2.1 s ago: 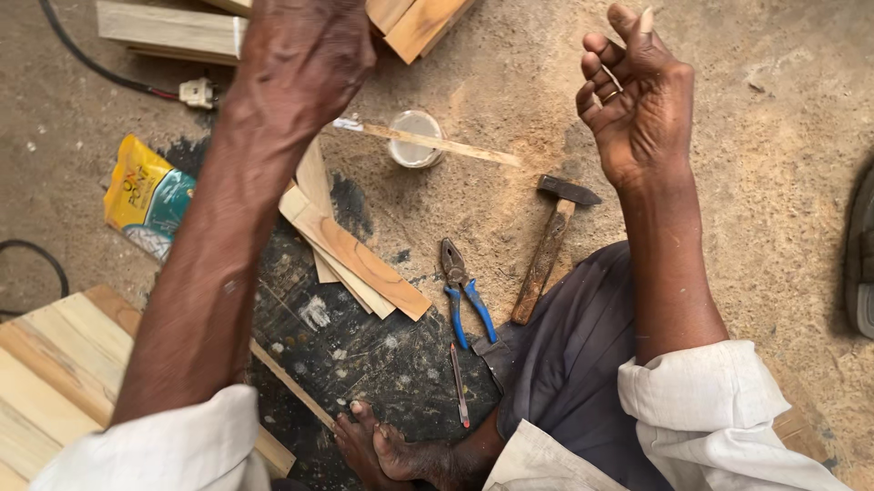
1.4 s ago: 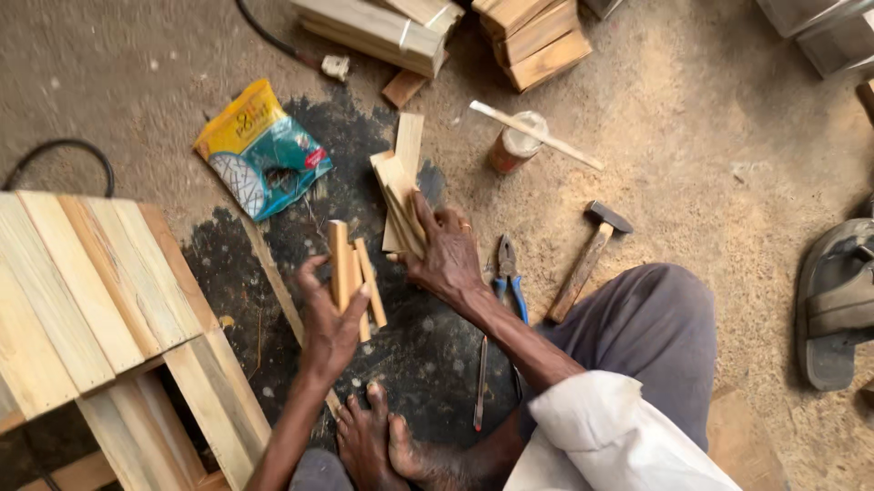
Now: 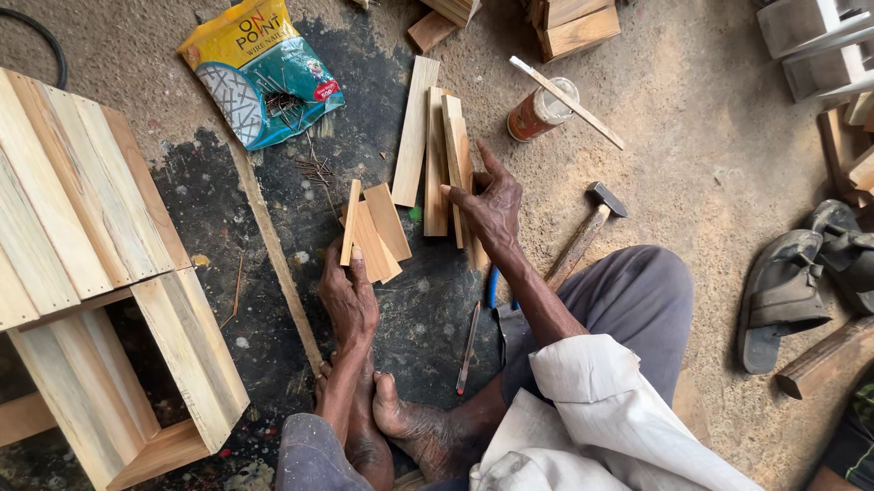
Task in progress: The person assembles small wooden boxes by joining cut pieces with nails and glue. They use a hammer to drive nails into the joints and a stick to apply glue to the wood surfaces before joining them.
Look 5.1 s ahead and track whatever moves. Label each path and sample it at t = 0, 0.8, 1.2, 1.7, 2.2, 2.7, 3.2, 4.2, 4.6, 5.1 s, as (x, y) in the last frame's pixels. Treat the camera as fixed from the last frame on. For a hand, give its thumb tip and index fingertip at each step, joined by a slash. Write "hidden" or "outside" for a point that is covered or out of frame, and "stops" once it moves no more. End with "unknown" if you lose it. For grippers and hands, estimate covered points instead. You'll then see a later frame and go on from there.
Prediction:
long pale wooden slat: (415, 131) (415, 131) (415, 131) (418, 124) (421, 144) (425, 148) (430, 147) (434, 172) (432, 186) (432, 184)
long golden wooden slat: (436, 164) (436, 164) (436, 164) (442, 126) (447, 142) (450, 145) (451, 146) (461, 181) (455, 193) (467, 207)
long pale wooden slat: (455, 166) (649, 156) (654, 173) stops
long two-tone wooden slat: (467, 184) (661, 167) (685, 177) stops
short wooden piece: (350, 222) (343, 228) (327, 245) (328, 241) (329, 238) (329, 247) (329, 242) (314, 233) (330, 233) (419, 235)
short wooden piece: (369, 243) (369, 243) (369, 243) (366, 245) (353, 251) (350, 258) (349, 258) (338, 262) (349, 260) (424, 246)
left hand: (356, 253)/(350, 236) (350, 259)/(342, 243) (334, 278)/(324, 267) (395, 264)/(336, 235) (372, 277)/(337, 247) (359, 278)/(322, 251) (357, 281)/(319, 260) (348, 282)/(309, 262) (357, 282)/(320, 260) (423, 291)/(413, 264)
right hand: (444, 189)/(481, 139) (636, 201)/(659, 155) (449, 232)/(457, 176) (390, 178)/(427, 102) (442, 206)/(460, 130) (446, 210)/(454, 143) (454, 210)/(463, 136) (461, 217)/(472, 162) (453, 231)/(462, 177) (410, 266)/(428, 224)

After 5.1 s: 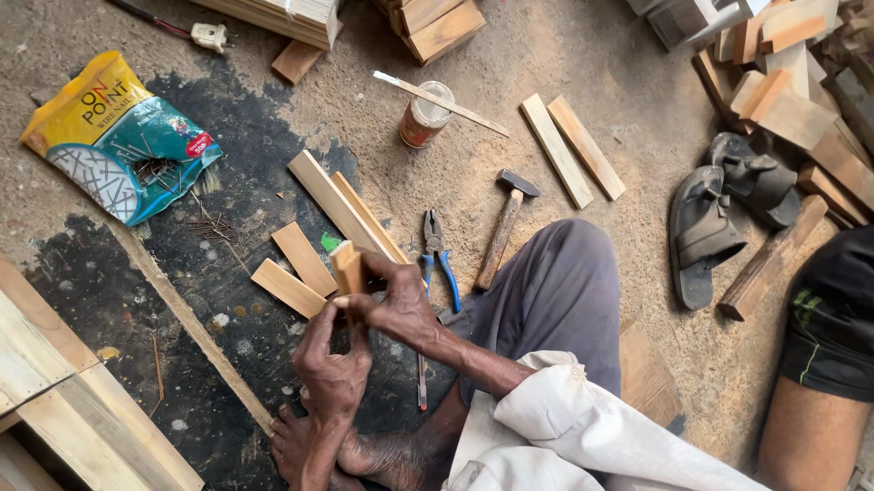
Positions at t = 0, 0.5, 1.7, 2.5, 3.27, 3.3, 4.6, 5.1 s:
short wooden piece: (341, 265) (552, 148) stops
short wooden piece: (352, 273) (567, 148) (584, 144) (584, 144) (584, 144) (584, 144) (409, 303) (404, 306)
short pale wooden piece: (288, 288) (288, 288) (300, 259) (349, 281) (347, 295) (346, 294) (395, 307) (392, 310)
short wooden piece: (305, 259) (305, 259) (307, 262) (358, 279) (470, 201) stops
left hand: (363, 317)/(346, 294) (312, 306)/(266, 285) (312, 292)/(275, 265) (354, 304)/(332, 274) (348, 309)/(327, 282) (348, 310)/(328, 283) (419, 324)/(398, 286) (416, 327)/(390, 291)
right hand: (341, 297)/(352, 250) (538, 178)/(567, 118) (369, 275)/(362, 209) (362, 298)/(344, 269) (483, 215)/(494, 179) (495, 207)/(510, 170) (426, 317)/(413, 284) (419, 322)/(404, 288)

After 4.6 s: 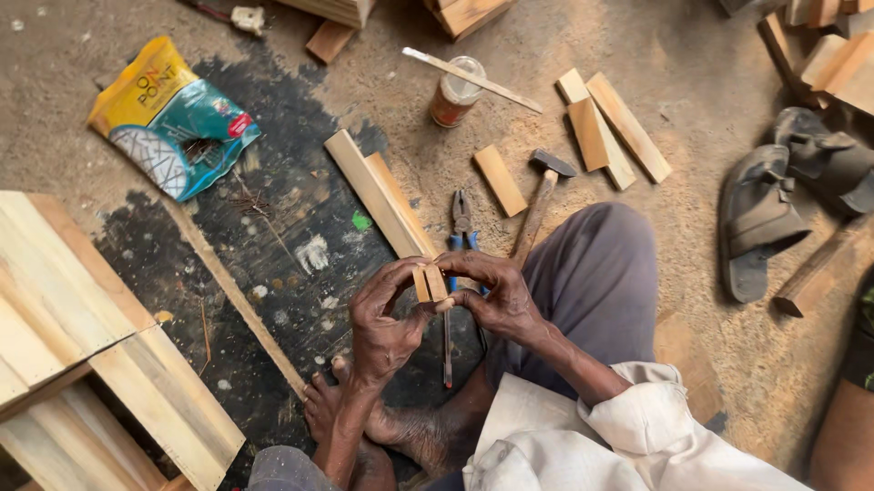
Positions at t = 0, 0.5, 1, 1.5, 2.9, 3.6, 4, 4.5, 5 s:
short wooden piece: (587, 134) (587, 134) (587, 134) (587, 134) (579, 121) (500, 164) (467, 201) (377, 286) (375, 285)
short wooden piece: (436, 282) (431, 285) (431, 289) (425, 286) (653, 95) stops
short pale wooden piece: (421, 285) (420, 289) (422, 293) (415, 288) (642, 101) stops
short wooden piece: (500, 180) (500, 180) (500, 180) (500, 180) (500, 180) (488, 165) (456, 204) (362, 290) (362, 289)
left hand: (445, 303)/(425, 264) (441, 305)/(416, 269) (437, 305)/(415, 270) (428, 308)/(398, 277) (423, 306)/(407, 270) (420, 296)/(406, 263) (429, 289)/(402, 248) (400, 302)/(365, 266) (394, 297)/(362, 267)
right hand: (453, 297)/(440, 263) (445, 301)/(431, 267) (454, 298)/(429, 272) (433, 315)/(423, 263) (567, 145)/(580, 118) (492, 193)/(505, 163) (465, 225)/(472, 185) (384, 304)/(374, 266) (391, 290)/(372, 263)

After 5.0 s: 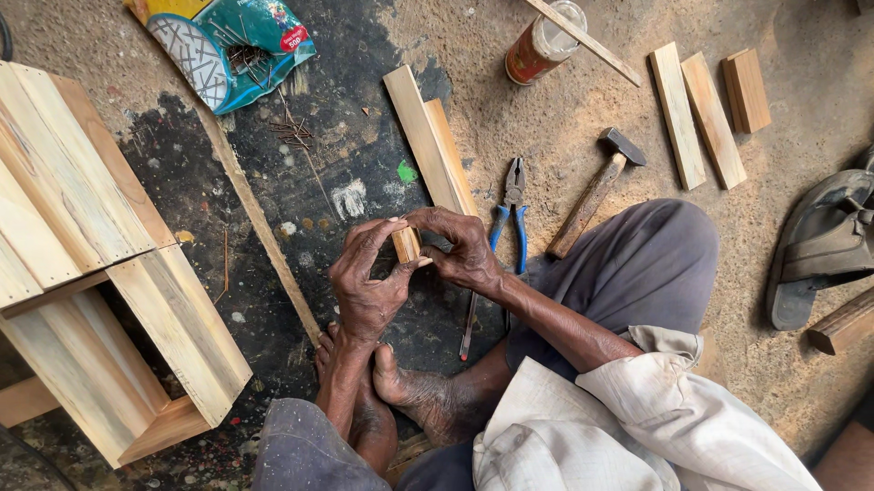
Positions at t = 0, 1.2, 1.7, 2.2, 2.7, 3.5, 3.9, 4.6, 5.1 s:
long pale wooden slat: (421, 139) (421, 139) (421, 139) (421, 139) (421, 139) (398, 159) (389, 167) (377, 169) (418, 166)
long golden wooden slat: (452, 160) (452, 160) (452, 160) (452, 160) (452, 160) (413, 175) (406, 183) (399, 202) (418, 180)
short wooden piece: (411, 244) (420, 243) (413, 234) (402, 219) (365, 221) (383, 205) (383, 208) (382, 190) (403, 168)
short wooden piece: (402, 247) (414, 248) (412, 246) (404, 237) (367, 242) (375, 221) (374, 221) (371, 205) (395, 174)
left hand: (426, 259)/(400, 223) (421, 252)/(410, 224) (426, 248)/(407, 216) (412, 229)/(396, 199) (379, 224)/(335, 194) (396, 215)/(361, 191) (393, 212)/(360, 185) (406, 209)/(363, 180) (410, 221)/(384, 167)
right hand: (421, 251)/(407, 220) (415, 267)/(406, 221) (428, 249)/(404, 207) (519, 254)/(510, 223) (479, 220)/(486, 185) (417, 218)/(419, 165) (408, 233)/(413, 185) (394, 275)/(403, 204) (512, 250)/(480, 237)

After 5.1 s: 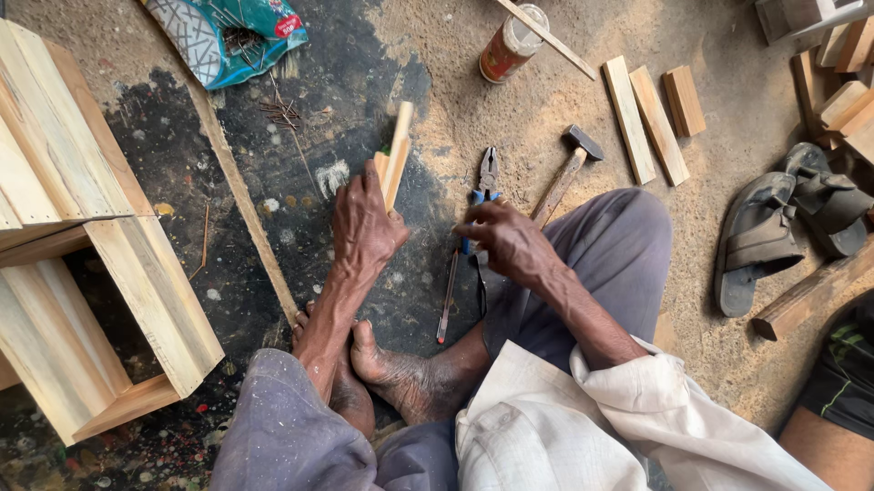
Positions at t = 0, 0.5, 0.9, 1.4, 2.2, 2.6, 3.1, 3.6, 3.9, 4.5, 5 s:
long pale wooden slat: (397, 161) (403, 194) stops
long golden wooden slat: (397, 175) (401, 202) (395, 204) (375, 214) (370, 219) (375, 217) (373, 219) (379, 215) stops
short wooden piece: (382, 165) (390, 190) stops
short wooden piece: (377, 161) (387, 184) (381, 186) stops
clear pen with red end: (448, 295) (458, 306) (435, 322) (433, 184) (416, 200) (426, 195) (420, 204) (437, 193) (426, 205) (437, 202) (431, 211)
left hand: (388, 216)/(365, 162) (375, 226)/(367, 179) (372, 230)/(352, 186) (365, 229)/(354, 191) stops
right hand: (486, 243)/(455, 230) (474, 295)/(450, 294) (454, 298)/(446, 296) (408, 191)/(406, 183) (396, 203)/(386, 195) (408, 197)/(399, 192) (405, 209)/(392, 202) (422, 195)/(410, 187) (405, 212)/(394, 202) (425, 202)/(409, 194) (417, 215)/(403, 207)

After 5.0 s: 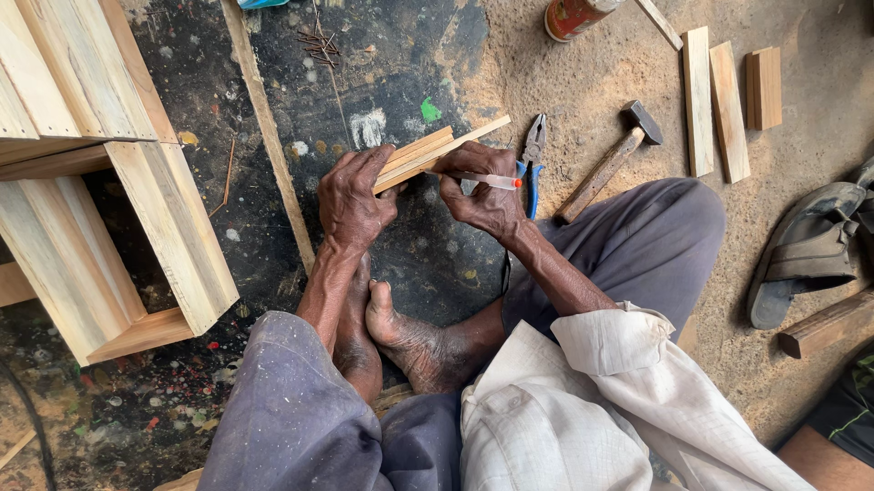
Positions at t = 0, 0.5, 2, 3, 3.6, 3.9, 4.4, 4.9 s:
long pale wooden slat: (433, 153) (432, 153) (323, 131) stops
long golden wooden slat: (411, 172) (422, 164) (323, 157) (370, 159) (404, 154) (412, 152) (382, 178) (368, 165)
short wooden piece: (418, 150) (418, 150) (297, 132) stops
short wooden piece: (415, 143) (415, 143) (293, 121) stops
clear pen with red end: (474, 177) (566, 146) (449, 235) stops
left hand: (396, 186)/(387, 146) (398, 183)/(389, 145) (282, 202)/(277, 187) (319, 211)/(311, 187) (364, 230)/(365, 204) (383, 231)/(386, 208) (343, 207)/(283, 157) (314, 204)/(309, 172)
right hand: (450, 179)/(437, 168) (516, 139)/(507, 135) (487, 191)/(485, 171) (489, 183)/(490, 170) (413, 212)/(413, 159) (398, 221)/(395, 173) (446, 177)/(414, 146) (432, 162)/(420, 137)

